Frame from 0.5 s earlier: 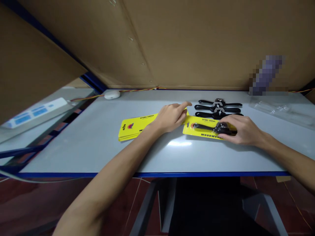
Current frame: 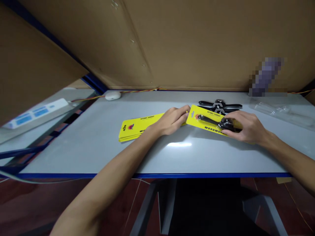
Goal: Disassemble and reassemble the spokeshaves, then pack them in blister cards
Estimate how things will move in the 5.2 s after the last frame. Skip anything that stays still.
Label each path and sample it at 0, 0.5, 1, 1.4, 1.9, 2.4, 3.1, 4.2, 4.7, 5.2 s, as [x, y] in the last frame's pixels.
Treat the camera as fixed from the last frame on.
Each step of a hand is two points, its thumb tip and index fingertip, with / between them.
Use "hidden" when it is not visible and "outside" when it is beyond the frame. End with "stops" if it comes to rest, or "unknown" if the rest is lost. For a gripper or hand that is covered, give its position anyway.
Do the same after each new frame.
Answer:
yellow backing card: [213, 123] [212, 123] [217, 124] [219, 122] [221, 124] [221, 123] [203, 111] [159, 114] [141, 119] [149, 116]
clear plastic blister: [224, 123] [225, 125] [228, 126] [231, 126] [228, 127] [230, 125] [230, 119] [227, 128] [274, 104] [279, 108]
black spokeshave: [225, 125] [226, 127] [229, 128] [232, 127] [230, 128] [231, 126] [231, 120] [230, 128] [230, 125] [230, 125]
left hand: [188, 115]/[185, 119] [190, 114]/[185, 119] [192, 121]/[188, 122] [196, 120]/[186, 125] [195, 124]/[186, 127] [195, 123]/[190, 128] [177, 100]/[172, 104] [180, 104]/[178, 107] [166, 103]/[164, 104] [177, 122]/[175, 106]
right hand: [223, 129]/[222, 121] [223, 132]/[220, 118] [224, 133]/[219, 114] [226, 131]/[220, 115] [225, 131]/[218, 116] [227, 130]/[220, 114] [226, 126]/[224, 108] [223, 132]/[220, 113] [267, 101]/[268, 91] unknown

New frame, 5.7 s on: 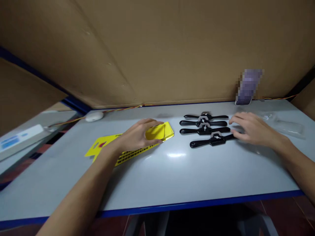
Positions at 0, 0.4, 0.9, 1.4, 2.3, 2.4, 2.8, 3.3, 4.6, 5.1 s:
yellow backing card: [127, 140] [130, 146] [130, 151] [128, 152] [126, 148] stops
black spokeshave: [217, 140] [211, 141] [205, 141] [205, 140] [204, 141] [204, 141] [205, 147] [203, 149] [207, 154] [204, 151]
silver wing screw: [217, 136] [212, 138] [206, 138] [206, 138] [205, 138] [204, 138] hidden hidden [205, 152] [205, 151]
stack of yellow cards: [137, 149] [135, 155] [138, 157] [133, 154] [132, 135] stops
left hand: [162, 141]/[162, 125] [170, 140]/[166, 123] [173, 140]/[172, 130] [177, 141]/[172, 131] [182, 147]/[188, 141] [186, 152]/[192, 145] [200, 150]/[198, 147] [200, 149]/[196, 149] [205, 162]/[194, 153] [205, 158]/[193, 153]
right hand: [234, 128]/[231, 126] [223, 143]/[222, 144] [217, 143]/[216, 143] [217, 143]/[216, 142] [220, 148]/[220, 145] [218, 145]/[218, 143] [206, 145]/[208, 147] [210, 149]/[209, 151] [209, 147]/[204, 146] [209, 147]/[204, 146]

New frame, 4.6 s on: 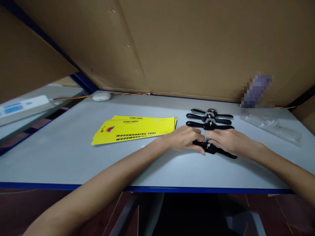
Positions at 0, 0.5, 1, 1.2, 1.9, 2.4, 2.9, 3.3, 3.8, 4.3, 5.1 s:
black spokeshave: [210, 147] [208, 145] [206, 144] stops
left hand: [207, 154]/[197, 146] [208, 151]/[195, 145] [207, 150]/[197, 145] [205, 146]/[197, 144] [204, 146]/[197, 143] [203, 147]/[198, 144] [202, 148]/[197, 144] [202, 147]/[196, 144] [202, 147]/[196, 144] [202, 147]/[197, 144] [203, 143]/[198, 143]

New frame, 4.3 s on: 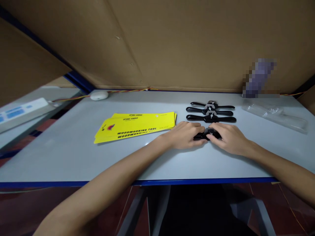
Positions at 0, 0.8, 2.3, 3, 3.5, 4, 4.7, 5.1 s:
black spokeshave cap iron: hidden hidden hidden [248, 116] [249, 116] [245, 113] [244, 113] [244, 110]
silver wing screw: [211, 134] [209, 135] hidden [224, 128] stops
left hand: [205, 139]/[199, 136] [205, 135]/[200, 136] [206, 138]/[208, 135] [206, 138]/[208, 134] [206, 138]/[208, 129] stops
right hand: [209, 136]/[209, 134] [211, 135]/[205, 134] [214, 139]/[215, 140] [244, 118]/[251, 123] [247, 113]/[253, 121] [244, 111]/[240, 115] [243, 110]/[236, 110] [245, 108]/[239, 111]

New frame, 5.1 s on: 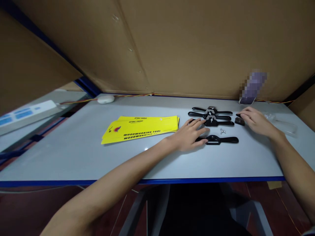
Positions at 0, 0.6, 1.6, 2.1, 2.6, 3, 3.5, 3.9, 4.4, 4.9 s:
black spokeshave: [212, 122] [212, 122] [212, 122] [212, 122] [212, 122] [212, 122] [212, 122] [212, 122] [214, 130] [214, 132]
black spokeshave cap iron: [240, 115] [251, 128] [258, 133] stops
silver wing screw: [223, 131] [223, 131] [223, 131] [222, 131] [224, 130] [224, 128] [233, 125] [243, 132] stops
right hand: [242, 114]/[236, 116] [246, 121]/[254, 127] [238, 123]/[236, 121] [223, 132]/[220, 132] [224, 131]/[224, 134] [225, 130]/[220, 128] [234, 126]/[237, 129] [241, 127]/[247, 131] [222, 127]/[219, 130] [214, 131]/[221, 132]

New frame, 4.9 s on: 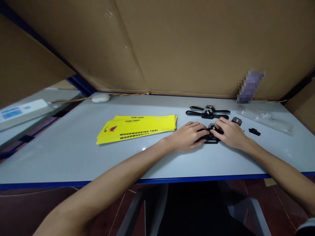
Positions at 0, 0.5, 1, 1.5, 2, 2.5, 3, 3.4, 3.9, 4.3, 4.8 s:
right hand: [212, 130]/[218, 131] [215, 129]/[217, 132] [213, 127]/[216, 128] [213, 128]/[215, 126] [213, 128]/[214, 125] [214, 129]/[213, 124] [213, 128]/[212, 124] [215, 126]/[212, 123] [214, 125]/[211, 123] [215, 128]/[211, 123] [216, 126]/[213, 126]

